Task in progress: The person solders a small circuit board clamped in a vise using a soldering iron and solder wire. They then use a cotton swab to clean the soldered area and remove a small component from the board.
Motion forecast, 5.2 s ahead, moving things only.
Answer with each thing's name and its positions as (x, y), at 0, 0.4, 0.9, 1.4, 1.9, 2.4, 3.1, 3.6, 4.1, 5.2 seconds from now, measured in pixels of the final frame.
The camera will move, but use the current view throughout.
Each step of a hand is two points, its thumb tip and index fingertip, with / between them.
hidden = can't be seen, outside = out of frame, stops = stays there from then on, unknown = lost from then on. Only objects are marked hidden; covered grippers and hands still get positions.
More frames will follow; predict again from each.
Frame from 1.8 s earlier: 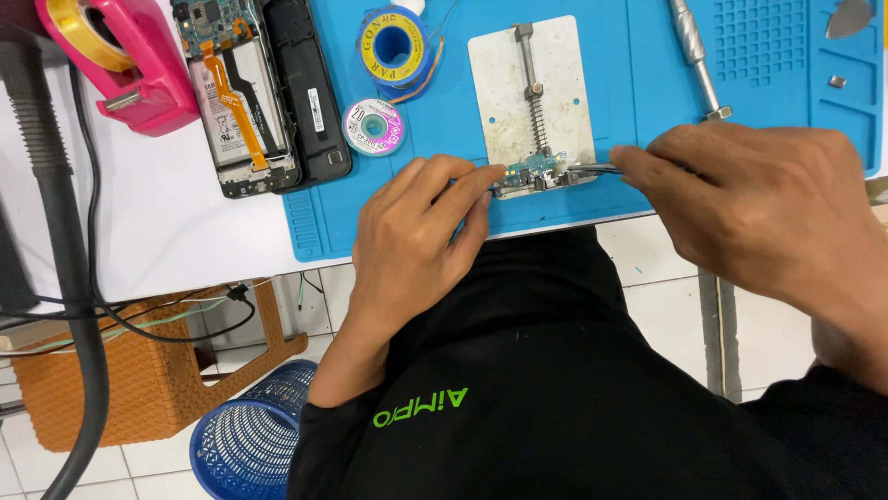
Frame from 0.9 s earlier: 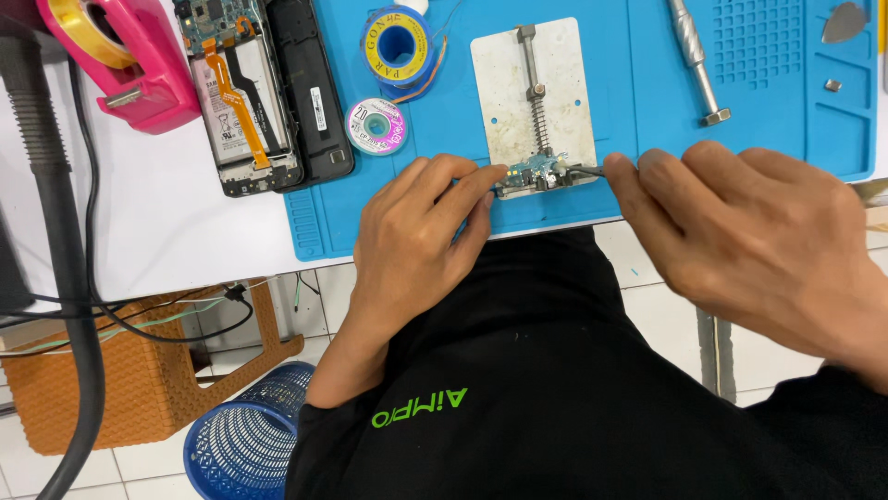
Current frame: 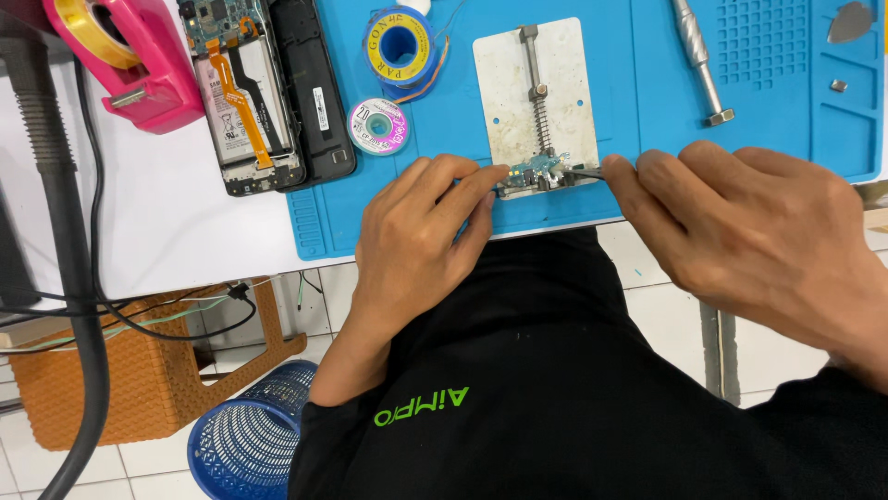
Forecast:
metal tweezers: (594, 172) (594, 173) (596, 173) (595, 174) (595, 171) (642, 157) (630, 172) (601, 192) (650, 176) (696, 85)
small dirty cotton wad: (558, 171) (560, 171) (560, 171) (560, 172) (559, 168) (592, 151) (585, 167) (553, 187) (601, 170) (620, 51)
right hand: (660, 160)/(626, 156) (657, 158)/(623, 157) (652, 165)/(624, 161) (658, 164)/(627, 156) (665, 162)/(624, 155) (704, 155)/(664, 144) (663, 174)/(645, 163) (639, 185)/(617, 179) (695, 196)/(671, 163) (753, 85)/(724, 67)

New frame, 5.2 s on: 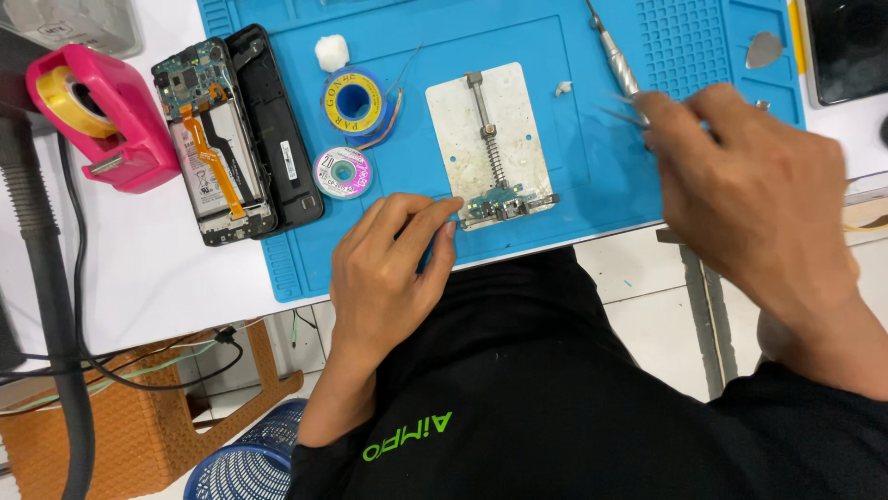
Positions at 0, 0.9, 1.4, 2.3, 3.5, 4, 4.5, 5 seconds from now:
metal tweezers: (631, 114) (700, 79) (698, 89) stops
left hand: (444, 217)/(457, 204) (449, 214)/(463, 202) (456, 212)/(467, 197) (462, 215)/(472, 192) (446, 214)/(460, 192) stops
right hand: (680, 112)/(652, 97) (696, 102)/(710, 50) unknown

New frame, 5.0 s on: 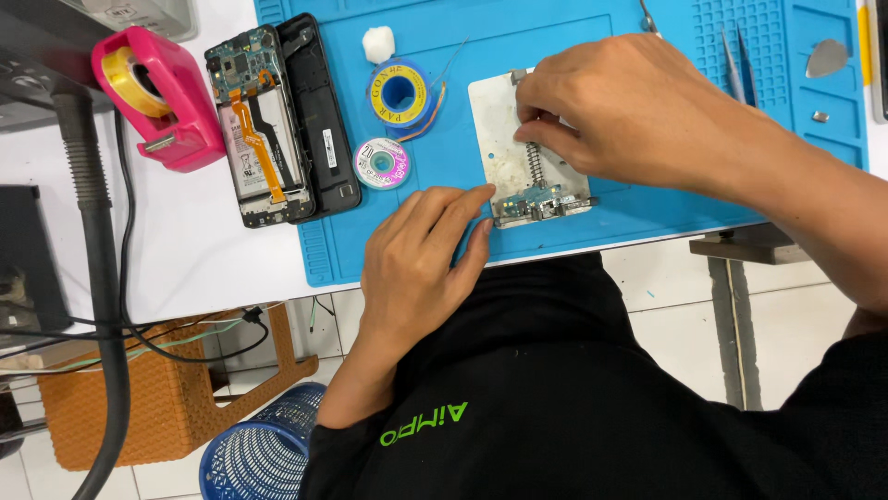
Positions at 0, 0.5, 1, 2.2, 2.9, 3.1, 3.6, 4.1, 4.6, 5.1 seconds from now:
small green circuit board: (536, 201) (536, 201) (536, 201) (538, 203) (540, 180) (543, 183) (557, 187) (560, 199) (573, 217) (624, 222)
small dirty cotton wad: hidden hidden hidden hidden (602, 87) (605, 92) (614, 90) (614, 90) (643, 127) (661, 212)
left hand: (481, 215)/(488, 191) (483, 215)/(490, 191) (483, 216)/(490, 192) (518, 216)/(512, 200) (516, 199)/(511, 181) (520, 205)/(510, 186) (535, 211)/(526, 188) (546, 213)/(538, 197) (557, 233)/(545, 215) (624, 240)/(602, 237)
right hand: (528, 125)/(549, 122) (560, 124)/(539, 129) (539, 102)/(524, 73) (554, 182)/(563, 141) (612, 74)/(602, 70) (607, 93)/(620, 89) (751, 51)/(746, 29) (795, 82)/(781, 78) (646, 103)/(651, 124) (662, 203)/(663, 208)

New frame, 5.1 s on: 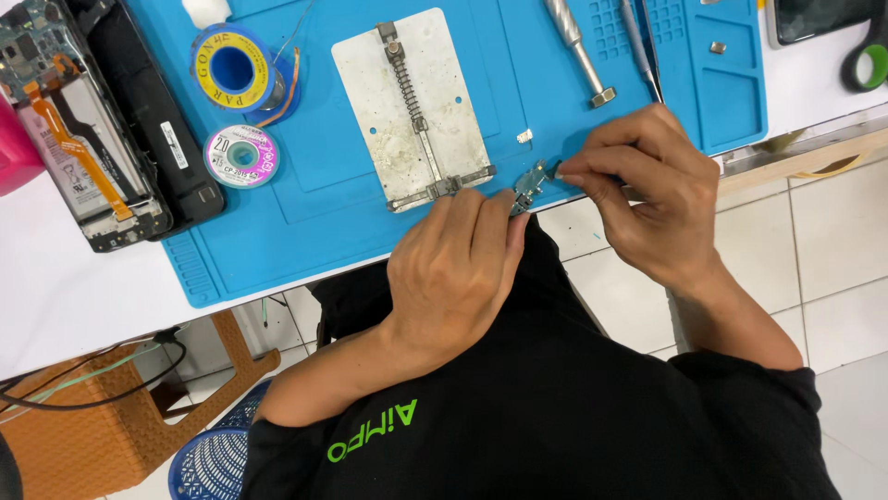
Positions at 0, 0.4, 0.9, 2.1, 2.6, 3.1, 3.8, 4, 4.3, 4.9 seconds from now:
small dirty cotton wad: (558, 172) hidden hidden hidden hidden (556, 172) (579, 180) (559, 176) hidden hidden
left hand: (525, 208)/(503, 207) (522, 202)/(505, 201) (519, 201)/(505, 201) (524, 206)/(509, 200) (524, 207)/(508, 201) (526, 205)/(508, 200) (523, 209)/(507, 214) (525, 206)/(508, 211) (521, 203)/(506, 213) (522, 205)/(501, 233)
right hand: (564, 160)/(565, 166) (567, 160)/(556, 176) (564, 170)/(566, 178) (559, 175)/(560, 180) (557, 175)/(557, 179) (562, 163)/(569, 167) (601, 161)/(597, 174) (578, 165)/(575, 171) (566, 167)/(559, 172) (566, 164)/(567, 175)

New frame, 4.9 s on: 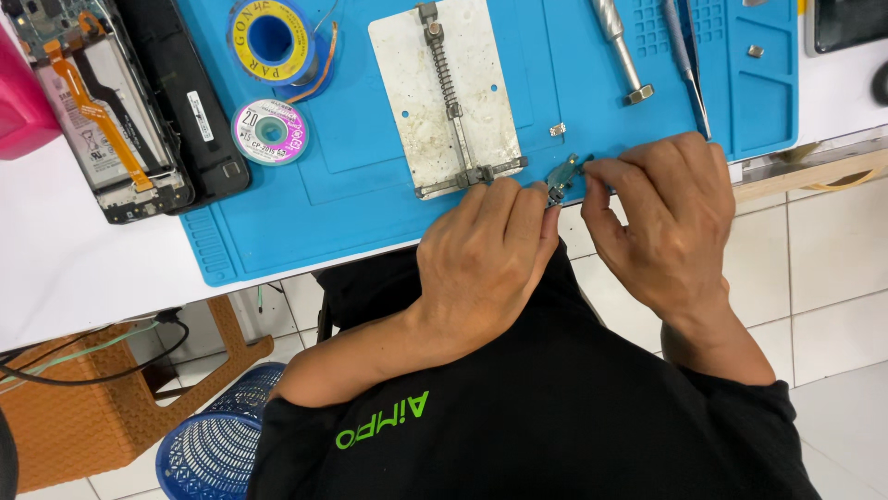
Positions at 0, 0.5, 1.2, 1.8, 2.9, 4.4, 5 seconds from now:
small green circuit board: (562, 175) (562, 176) (564, 175) (571, 166) (573, 165) (534, 176) (555, 211)
small dirty cotton wad: hidden hidden hidden hidden (591, 176) (629, 140) hidden
left hand: (553, 198)/(529, 225) (551, 195)/(530, 222) (552, 194)/(529, 224) (565, 196)/(541, 199) (569, 195)/(547, 190) (516, 211)/(484, 200) (530, 246)/(515, 235)
right hand: (596, 160)/(596, 171) (608, 152)/(612, 172) (597, 168)/(604, 177) (584, 165)/(585, 168) (601, 164)/(598, 170) (642, 126)/(642, 142) (595, 187)/(593, 176)

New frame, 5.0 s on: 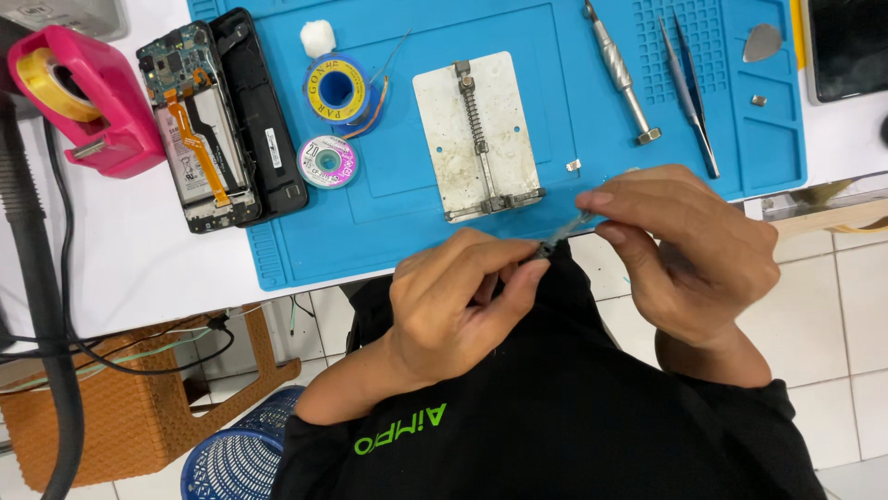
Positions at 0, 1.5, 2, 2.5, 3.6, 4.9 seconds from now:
small green circuit board: (565, 232) (585, 207) (569, 216) (565, 219) (563, 221) (599, 214)
small dirty cotton wad: hidden (632, 171) (586, 203) hidden hidden (582, 194)
left hand: (541, 260)/(529, 250) (563, 216)/(567, 201) (566, 224)/(551, 206) (564, 218)/(551, 202) (565, 219)/(549, 203) (587, 232)/(570, 211)
right hand: (601, 213)/(599, 203) (646, 171)/(634, 166) (593, 195)/(587, 199) (573, 199)/(569, 206) (568, 199)/(567, 205) (678, 163)/(683, 144)

